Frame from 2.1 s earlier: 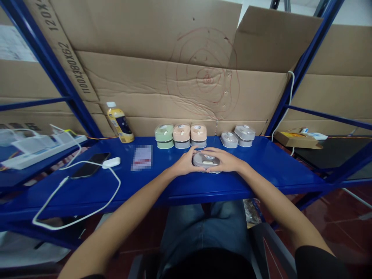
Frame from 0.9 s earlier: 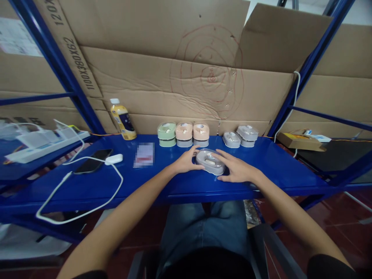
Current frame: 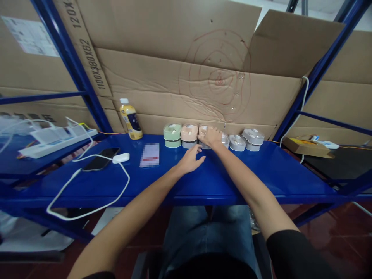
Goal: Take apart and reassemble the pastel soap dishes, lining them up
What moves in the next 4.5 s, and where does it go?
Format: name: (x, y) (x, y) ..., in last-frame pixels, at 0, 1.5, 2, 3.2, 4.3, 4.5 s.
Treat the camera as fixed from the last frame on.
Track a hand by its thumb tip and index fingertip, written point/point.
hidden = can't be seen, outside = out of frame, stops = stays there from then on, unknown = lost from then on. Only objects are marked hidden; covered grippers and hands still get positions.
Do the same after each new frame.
peach soap dish: (205, 133) (212, 160) (202, 139) (213, 161) (237, 135) (240, 135)
left hand: (204, 157)/(203, 149) (208, 164)/(210, 160) (196, 144)/(197, 146) (210, 172)/(207, 147) (202, 152)/(199, 142) (201, 151)/(198, 144)
right hand: (198, 136)/(209, 129) (218, 152)/(221, 136) (227, 138)/(229, 131) (210, 172)/(203, 152) (231, 133)/(240, 129) (212, 137)/(217, 128)

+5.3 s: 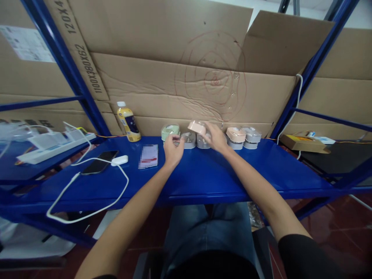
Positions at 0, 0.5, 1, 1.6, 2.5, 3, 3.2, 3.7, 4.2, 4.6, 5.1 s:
peach soap dish: (198, 128) (205, 152) (209, 159) (200, 142) (209, 159) (210, 160) (209, 160) (217, 129) (219, 132) stops
gray soap dish: (203, 143) (203, 143) (203, 143) (203, 143) (203, 143) (203, 143) (203, 143) (203, 143) (203, 143) (203, 142) (204, 156)
left hand: (183, 137)/(180, 138) (199, 152)/(201, 147) (208, 169)/(203, 144) (196, 146)/(198, 149) (210, 167)/(203, 143) (209, 174)/(208, 149) (209, 173)/(207, 149) (197, 149)/(191, 137) (196, 150)/(193, 140) (194, 149)/(190, 140) (205, 166)/(199, 140)
right hand: (200, 134)/(202, 122) (221, 154)/(211, 142) (210, 163)/(206, 147) (223, 142)/(222, 137) (209, 168)/(203, 150) (209, 171)/(202, 151) (211, 173)/(202, 151) (213, 135)/(223, 126) (206, 130)/(215, 122) (198, 152)/(200, 142) (201, 165)/(200, 146)

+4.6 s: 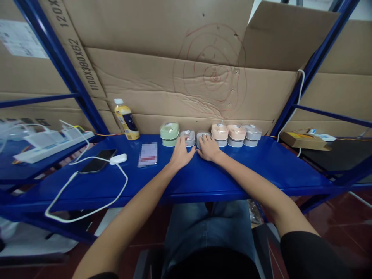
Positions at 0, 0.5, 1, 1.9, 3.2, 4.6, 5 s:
gray soap dish: (203, 140) (203, 154) (207, 153) (210, 155) (208, 157) (202, 139) (204, 138)
gray soap dish: (188, 138) (188, 138) (188, 138) (188, 138) (188, 138) (188, 138) (190, 151)
left hand: (194, 147)/(190, 138) (204, 164)/(198, 139) (207, 161)/(205, 157) (209, 169)/(202, 145) (209, 171)/(201, 141) (184, 143)/(184, 139) (182, 137)/(181, 134)
right hand: (197, 150)/(200, 140) (201, 163)/(199, 144) (220, 145)/(218, 135) (216, 161)/(209, 139) (207, 168)/(201, 150) (192, 145)/(190, 132) (183, 159)/(189, 148)

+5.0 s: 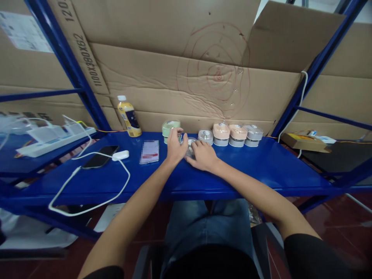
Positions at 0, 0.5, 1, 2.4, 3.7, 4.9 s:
gray soap dish: (191, 149) (205, 155) (209, 155) (208, 155) (194, 136) (194, 136)
green soap dish: (170, 128) (170, 128) (170, 128) (170, 128) (191, 129) (206, 149)
left hand: (184, 135)/(183, 132) (204, 169)/(205, 145) (205, 164)/(207, 156) (204, 167)/(203, 144) (192, 139)/(184, 120) (202, 153)/(203, 153)
right hand: (185, 157)/(191, 146) (207, 166)/(200, 148) (226, 136)/(226, 132) (205, 166)/(202, 146) (206, 139)/(209, 128) (219, 142)/(220, 134)

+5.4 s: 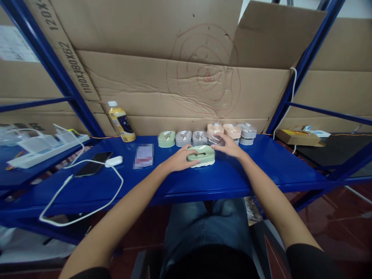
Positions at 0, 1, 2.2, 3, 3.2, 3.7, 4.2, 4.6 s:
green soap dish: (201, 155) (204, 156) (206, 158) (206, 159) (205, 159) (199, 142) (197, 129) (197, 130)
green soap dish: (166, 139) (166, 139) (166, 139) (166, 139) (166, 139) (166, 139) (164, 140) (174, 152)
left hand: (200, 162)/(200, 156) (205, 167)/(199, 139) (205, 170)/(202, 139) (203, 172)/(204, 143) (203, 173)/(205, 145) (187, 150)/(182, 128) (177, 149)/(173, 140) (187, 161)/(184, 153)
right hand: (210, 147)/(211, 136) (205, 166)/(199, 147) (205, 168)/(200, 147) (211, 171)/(202, 148) (210, 172)/(200, 149) (201, 153)/(201, 135) (190, 134)/(199, 125) (187, 133)/(199, 126)

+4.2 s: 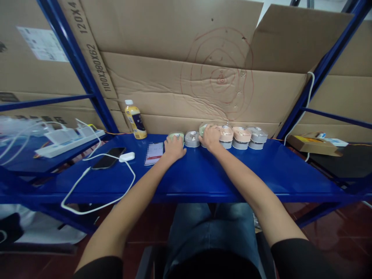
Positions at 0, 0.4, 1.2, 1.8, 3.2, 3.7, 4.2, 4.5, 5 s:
gray soap dish: (226, 144) (226, 144) (226, 144) (226, 144) (226, 144) (226, 144) (221, 143) (215, 143) (212, 144)
peach soap dish: (242, 134) (242, 134) (242, 134) (242, 134) (242, 134) (242, 134) (236, 133) (230, 134) (228, 134)
peach soap dish: (226, 133) (226, 133) (226, 133) (226, 133) (226, 133) (226, 133) (221, 132) (215, 132) (212, 133)
gray soap dish: (192, 139) (192, 139) (192, 139) (192, 139) (192, 139) (192, 139) (192, 143) (186, 143) (183, 143)
green soap dish: (206, 131) (207, 132) (209, 132) (209, 132) (209, 132) (209, 132) (204, 132) (197, 132) (195, 132)
green soap dish: (175, 139) (186, 152) (211, 160) (204, 145) (191, 128) (192, 131) (188, 133) (181, 133) (179, 133)
gray soap dish: (241, 145) (241, 145) (241, 145) (241, 145) (241, 145) (241, 145) (236, 145) (230, 145) (227, 145)
gray soap dish: (257, 135) (257, 135) (257, 135) (257, 135) (257, 135) (258, 134) (252, 133) (247, 133) (244, 133)
gray soap dish: (256, 145) (256, 145) (256, 145) (256, 145) (256, 145) (256, 145) (251, 144) (245, 144) (242, 144)
left hand: (186, 150)/(182, 140) (195, 162)/(192, 154) (210, 169)/(211, 153) (201, 150)/(200, 148) (195, 138)/(182, 126) (195, 128)/(184, 128) (182, 127)/(181, 128) (174, 127)/(174, 128) (174, 127)/(168, 127)
right hand: (199, 136)/(209, 127) (196, 134)/(209, 128) (223, 146)/(222, 138) (225, 141)/(226, 133) (261, 125)/(258, 126) (266, 128)/(255, 131) (255, 128)/(249, 130) (243, 135)/(242, 130) (235, 140)/(248, 128)

